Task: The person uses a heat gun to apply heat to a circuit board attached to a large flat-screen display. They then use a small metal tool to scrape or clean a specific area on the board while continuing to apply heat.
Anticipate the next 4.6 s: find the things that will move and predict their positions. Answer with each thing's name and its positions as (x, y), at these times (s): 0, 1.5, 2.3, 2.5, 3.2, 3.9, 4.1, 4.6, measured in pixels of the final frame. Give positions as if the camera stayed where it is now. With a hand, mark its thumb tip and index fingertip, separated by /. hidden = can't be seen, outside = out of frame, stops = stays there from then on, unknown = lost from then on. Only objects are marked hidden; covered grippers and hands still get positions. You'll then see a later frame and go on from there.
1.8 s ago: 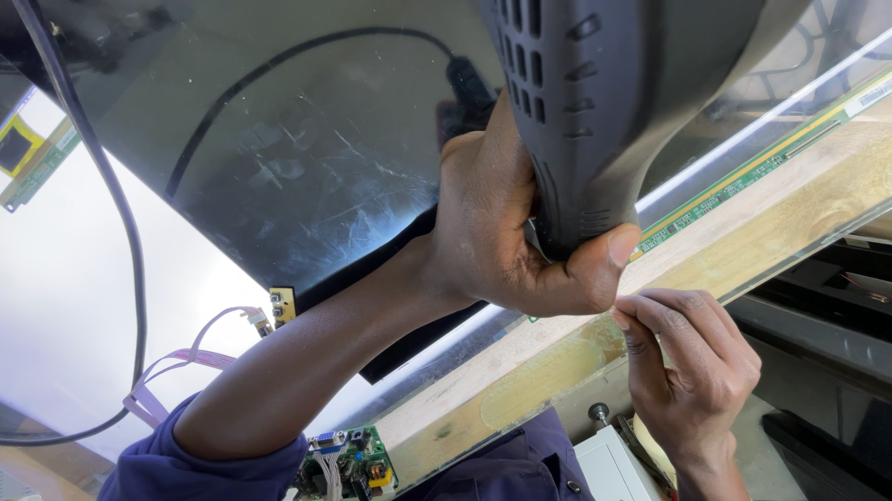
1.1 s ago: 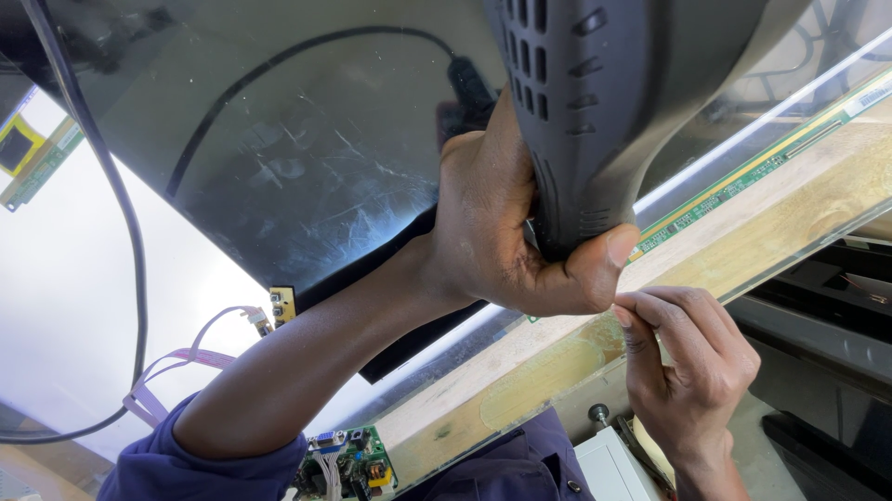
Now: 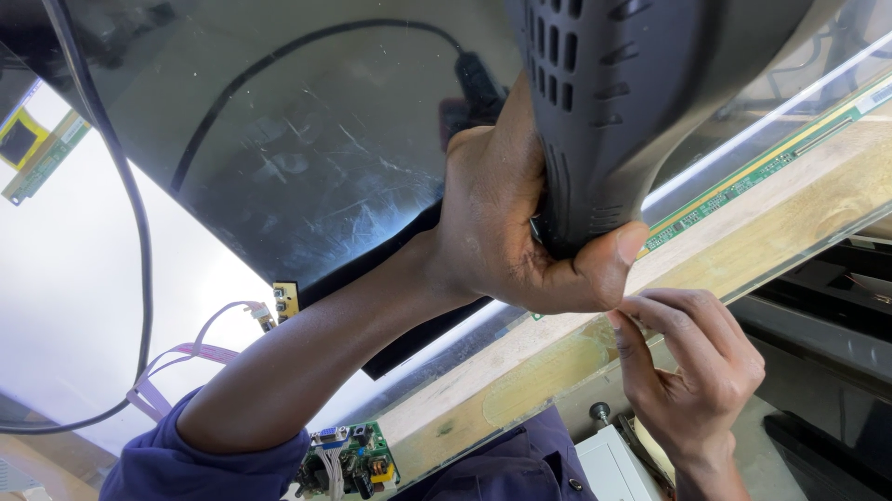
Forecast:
gray heat gun: (624, 89) (636, 90) (639, 92) (642, 89) (644, 90) (641, 92) (645, 93) (652, 95)
left hand: (630, 227)/(594, 116) (629, 230)/(602, 107) (626, 232)/(601, 115) (628, 233)/(602, 112) (628, 230)/(604, 116) (629, 228)/(606, 116) (627, 229)/(607, 122) (632, 229)/(609, 103)
right hand: (621, 303)/(621, 303) (618, 308)/(618, 310) (618, 312)/(620, 313) (614, 309)/(624, 310) (613, 313)/(617, 318) (629, 302)/(629, 310) (615, 307)/(621, 315) (602, 313)/(614, 327)

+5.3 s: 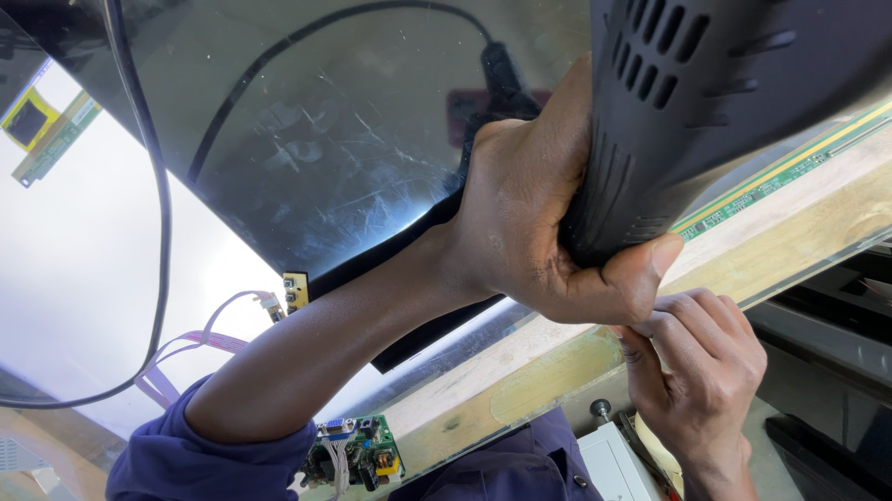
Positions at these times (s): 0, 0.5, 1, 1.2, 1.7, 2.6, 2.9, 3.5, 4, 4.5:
gray heat gun: (700, 92) (698, 92) (700, 91) (700, 93) (705, 92) outside hidden hidden hidden hidden
thin small pick tool: hidden hidden hidden hidden hidden (719, 359) (763, 362) outside outside outside
left hand: (657, 238)/(646, 110) (658, 235)/(652, 111) (659, 233)/(651, 117) (660, 234)/(646, 121) (654, 234)/(637, 137) (753, 154)/(688, 11) unknown
right hand: (621, 320)/(640, 342) (618, 310)/(630, 329) (624, 313)/(617, 328) (625, 312)/(621, 330) (627, 313)/(623, 331) (733, 376)/(719, 356) (783, 369)/(755, 368) outside outside outside

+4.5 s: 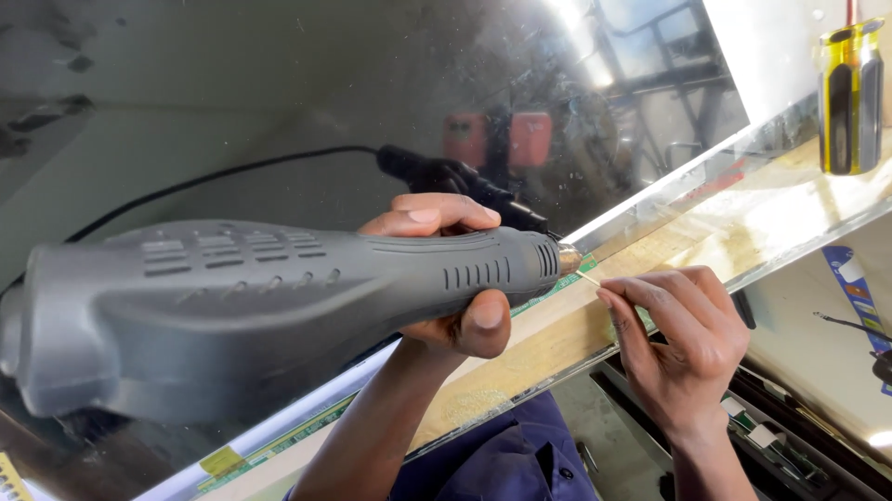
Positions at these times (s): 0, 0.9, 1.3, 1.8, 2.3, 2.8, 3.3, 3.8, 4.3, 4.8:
gray heat gun: (286, 299) (295, 299) (299, 295) (295, 293) (314, 259) (318, 248) (318, 241) (319, 237) (316, 234) (317, 229)
left hand: (494, 302)/(428, 220) (503, 307)/(436, 218) (502, 304)/(435, 217) (501, 300)/(433, 218) (516, 288)/(449, 212) (518, 281)/(456, 208) stops

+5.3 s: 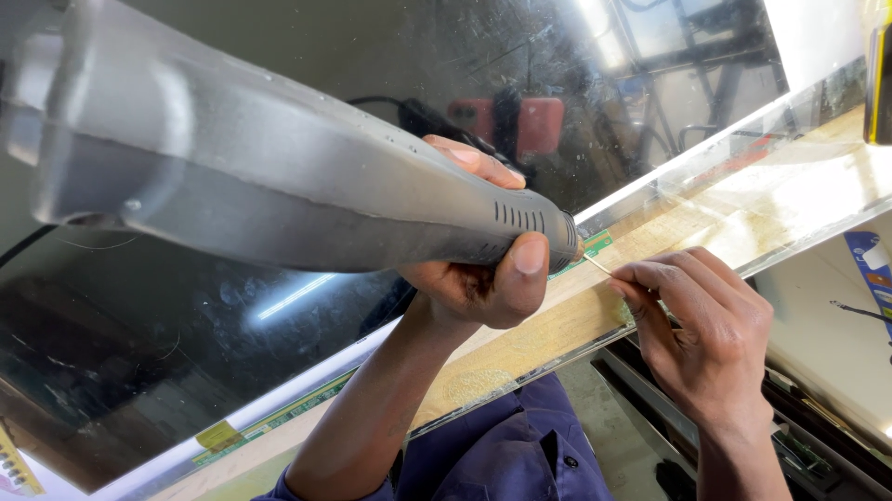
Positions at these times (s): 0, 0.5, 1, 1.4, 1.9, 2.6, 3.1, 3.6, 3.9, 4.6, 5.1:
gray heat gun: (318, 181) (318, 181) (319, 178) (330, 180) (327, 183) (331, 175) (330, 174) (337, 161) (335, 161) (341, 153) (340, 149)
thin small pick tool: (598, 266) (596, 266) (595, 269) (591, 269) (593, 264) (588, 270) (591, 270) (585, 273) stops
right hand: (617, 275)/(624, 284) (614, 278)/(618, 285) (610, 280)/(615, 286) (610, 281)/(616, 288) (603, 280)/(614, 284) (616, 279)/(611, 288) (609, 285)/(612, 290) (622, 282)/(607, 291) stops

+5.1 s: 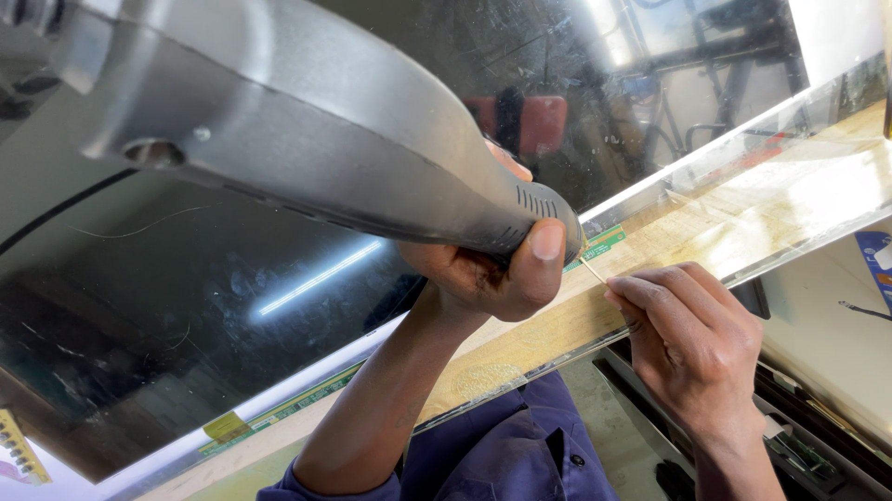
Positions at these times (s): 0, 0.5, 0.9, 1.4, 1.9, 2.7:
gray heat gun: (360, 136) (356, 133) (361, 131) (361, 121) (367, 118) (369, 117)
left hand: (551, 230)/(511, 170) (549, 230)/(513, 179) (550, 228)/(515, 181) (548, 228)/(506, 178) stops
right hand: (626, 280)/(617, 290) (615, 278)/(625, 285) (614, 288)/(647, 327) (624, 281)/(657, 335) (616, 280)/(657, 328) (620, 282)/(657, 339)

